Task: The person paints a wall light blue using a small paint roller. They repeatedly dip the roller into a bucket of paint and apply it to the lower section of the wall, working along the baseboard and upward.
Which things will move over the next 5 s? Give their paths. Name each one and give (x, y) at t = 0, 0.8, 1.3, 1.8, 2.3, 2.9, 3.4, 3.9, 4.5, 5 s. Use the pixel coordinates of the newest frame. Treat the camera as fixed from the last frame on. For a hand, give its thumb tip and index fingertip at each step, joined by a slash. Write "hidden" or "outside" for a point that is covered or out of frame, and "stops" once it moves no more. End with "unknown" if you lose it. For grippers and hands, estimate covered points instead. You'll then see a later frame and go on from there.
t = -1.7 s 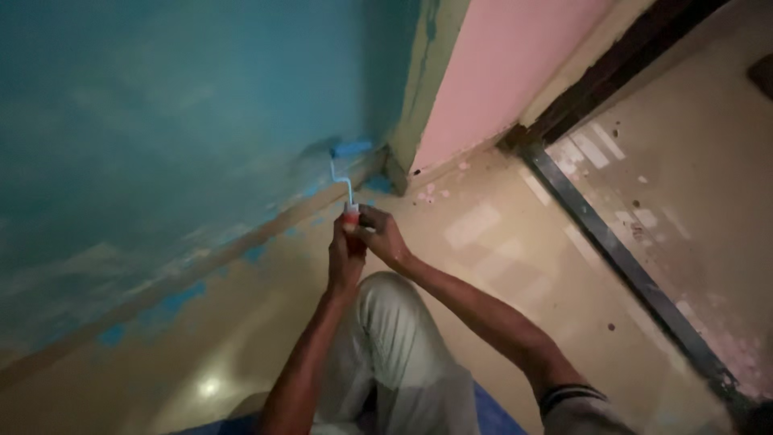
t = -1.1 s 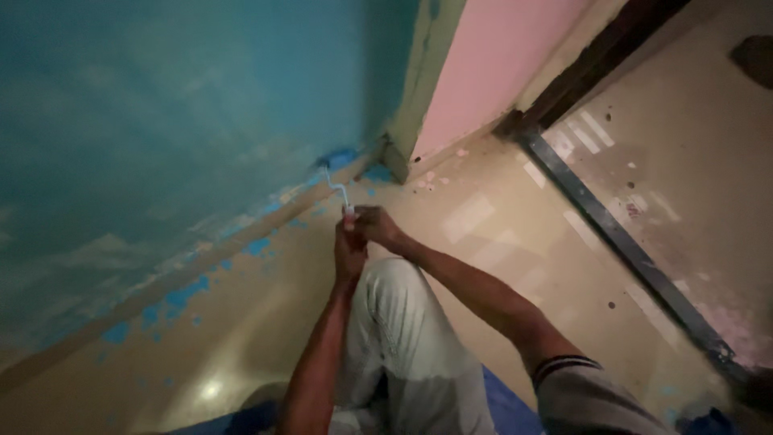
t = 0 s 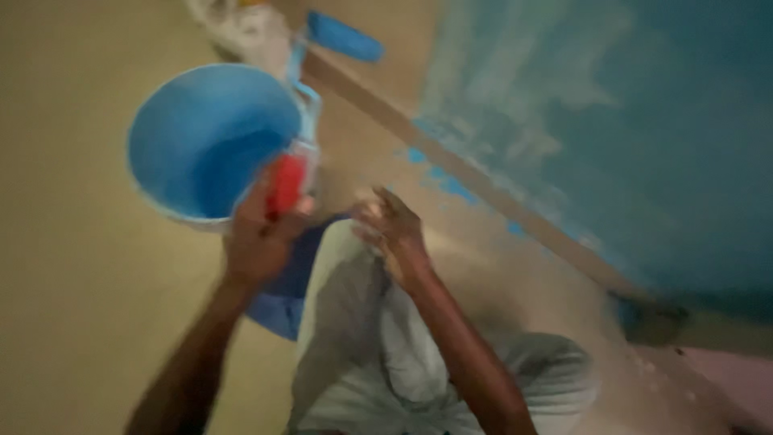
small paint roller with red handle: (309, 111) (128, 126) (149, 217) hidden hidden (133, 186) (108, 146) (102, 169) (62, 129) (110, 155)
large bucket of blue paint: (220, 147) (176, 137) (148, 183) (160, 191) (160, 192) (195, 167) (232, 157) (195, 157) stops
left hand: (307, 203)/(286, 160) (91, 191)/(99, 141) (113, 230)/(115, 232) (154, 232)/(146, 235) (154, 217)/(151, 225) (97, 215)/(105, 202) (63, 211)/(54, 177) (49, 226)/(41, 197) (109, 182)/(87, 147) (137, 189)/(136, 164)
right hand: (372, 215)/(378, 194) (254, 135)/(276, 123) (223, 184)/(259, 145) (224, 202)/(261, 154) (205, 203)/(239, 151) (209, 173)/(247, 147) (246, 146)/(280, 150) (289, 257)/(327, 210) (381, 312)/(404, 283) (356, 304)/(374, 276)

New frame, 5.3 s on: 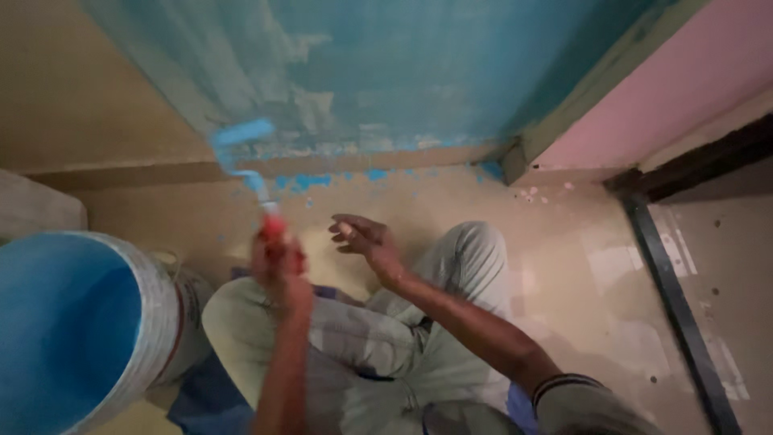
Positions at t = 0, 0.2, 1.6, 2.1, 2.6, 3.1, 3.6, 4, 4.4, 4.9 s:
small paint roller with red handle: (256, 181) (324, 176) (418, 177) (452, 124) (434, 170) (461, 140) (455, 169) (467, 155) (422, 162) (354, 176)
left hand: (289, 240)/(270, 230) (341, 220)/(333, 211) (424, 198)/(426, 192) (450, 162)/(456, 147) (427, 186)/(443, 176) (461, 174)/(465, 159) (453, 190)/(466, 179) (461, 176)/(466, 165) (405, 182)/(405, 167) (345, 195)/(345, 185)
right hand: (344, 230)/(335, 220) (360, 212)/(354, 204) (410, 197)/(416, 205) (442, 159)/(444, 165) (424, 185)/(429, 200) (452, 174)/(455, 177) (450, 186)/(456, 200) (454, 181)/(449, 185) (402, 175)/(392, 180) (330, 207)/(327, 208)

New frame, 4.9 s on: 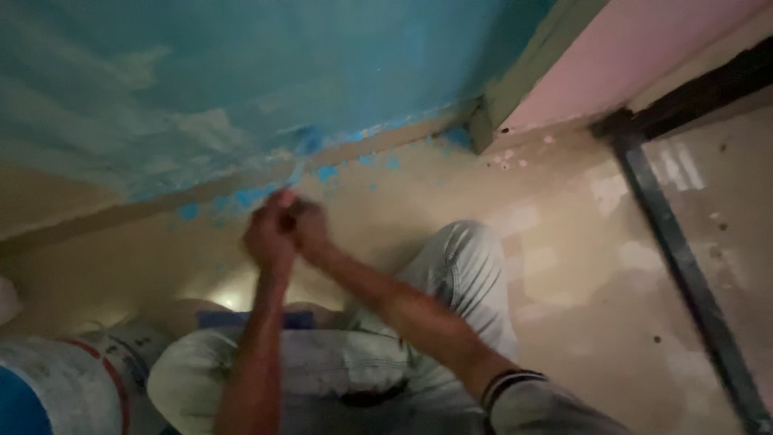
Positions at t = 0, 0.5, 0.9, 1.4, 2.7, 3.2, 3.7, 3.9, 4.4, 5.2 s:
small paint roller with red handle: (297, 172) (287, 163) (350, 134) (202, 165) (322, 111) (163, 161) (393, 86) (465, 63) (219, 124) (235, 131)
left hand: (289, 200)/(287, 187) (275, 197)/(275, 182) (342, 174)/(339, 159) (194, 199)/(193, 192) (315, 154)/(306, 135) (171, 209)/(158, 192) (378, 127)/(373, 111) (439, 92)/(433, 87) (212, 171)/(203, 157) (225, 172)/(226, 164)
right hand: (279, 212)/(277, 213) (274, 196)/(269, 205) (340, 171)/(333, 179) (189, 199)/(181, 207) (311, 144)/(292, 149) (158, 212)/(158, 214) (368, 120)/(353, 125) (431, 92)/(419, 86) (203, 168)/(200, 173) (216, 167)/(210, 171)

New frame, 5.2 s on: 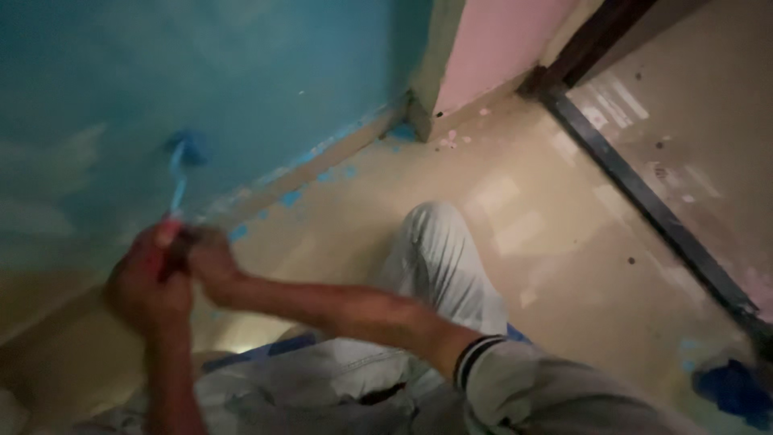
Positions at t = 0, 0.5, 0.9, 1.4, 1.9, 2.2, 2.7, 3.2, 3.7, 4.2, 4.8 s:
small paint roller with red handle: (180, 190) (390, 92) (268, 169) (340, 144) (232, 213) (221, 227) (244, 221) (251, 227) (256, 222) outside outside
left hand: (180, 231)/(179, 224) (377, 122)/(371, 115) (266, 208)/(258, 194) (339, 172)/(333, 160) (233, 245)/(225, 238) (226, 257)/(218, 251) (243, 248)/(240, 242) (263, 254)/(257, 252) (298, 246)/(267, 242) outside outside
right hand: (173, 229)/(168, 235) (372, 118)/(363, 122) (259, 202)/(250, 209) (334, 168)/(321, 173) (220, 261)/(215, 259) (213, 263)/(203, 266) (234, 254)/(229, 257) (271, 256)/(254, 253) (289, 243)/(274, 238) (130, 370)/(136, 337) outside/(61, 388)

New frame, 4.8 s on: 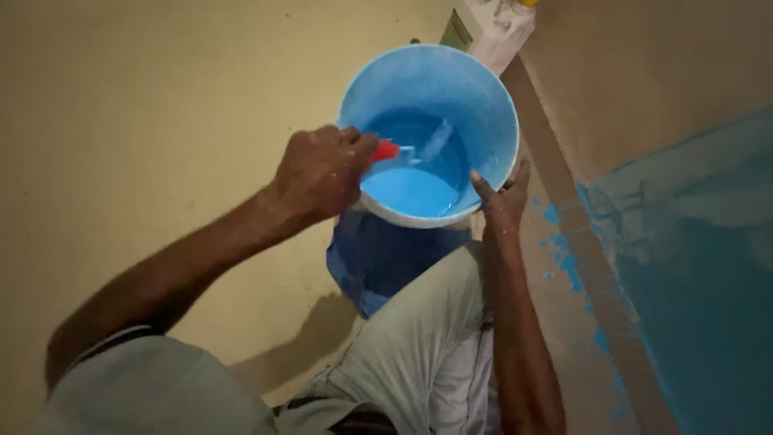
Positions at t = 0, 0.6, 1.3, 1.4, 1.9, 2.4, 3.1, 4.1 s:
small paint roller with red handle: (406, 151) hidden hidden hidden (387, 159) (353, 144) (422, 153) hidden
large bucket of blue paint: (428, 137) (372, 169) (363, 173) (363, 172) (399, 148) (429, 170) stops
left hand: (361, 170)/(369, 145) (349, 188)/(348, 187) (343, 180)/(336, 187) (342, 180)/(336, 187) (342, 165)/(358, 151) (307, 176)/(312, 159) (421, 178)/(426, 159) outside
right hand: (470, 171)/(528, 152) (429, 207)/(496, 184) (419, 214)/(486, 193) (416, 214)/(488, 194) (460, 177)/(520, 161) (461, 198)/(490, 197) (533, 356)/(550, 343) outside

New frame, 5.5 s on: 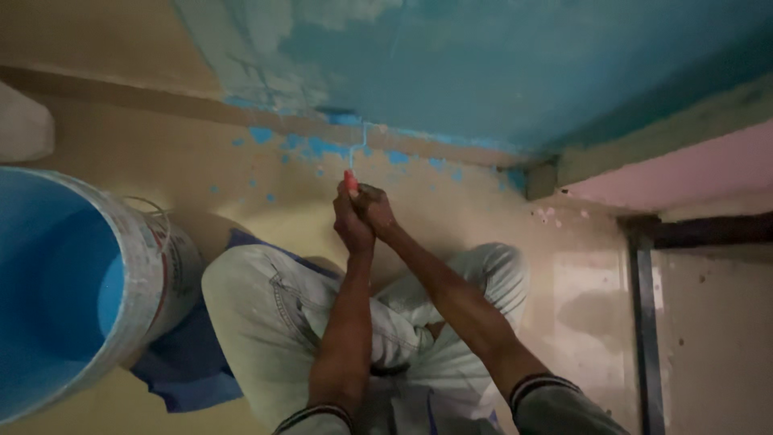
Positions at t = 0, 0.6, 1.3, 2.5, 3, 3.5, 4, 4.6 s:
small paint roller with red handle: (353, 150) (367, 96) (383, 98) outside outside outside outside outside
left hand: (349, 184)/(347, 172) (360, 147)/(349, 125) (376, 149)/(365, 127) (427, 64)/(402, 28) outside (393, 60)/(371, 19) unknown
right hand: (347, 185)/(345, 186) (356, 144)/(349, 140) (370, 141)/(365, 133) (411, 54)/(401, 40) outside (382, 51)/(371, 40) outside (362, 10)/outside

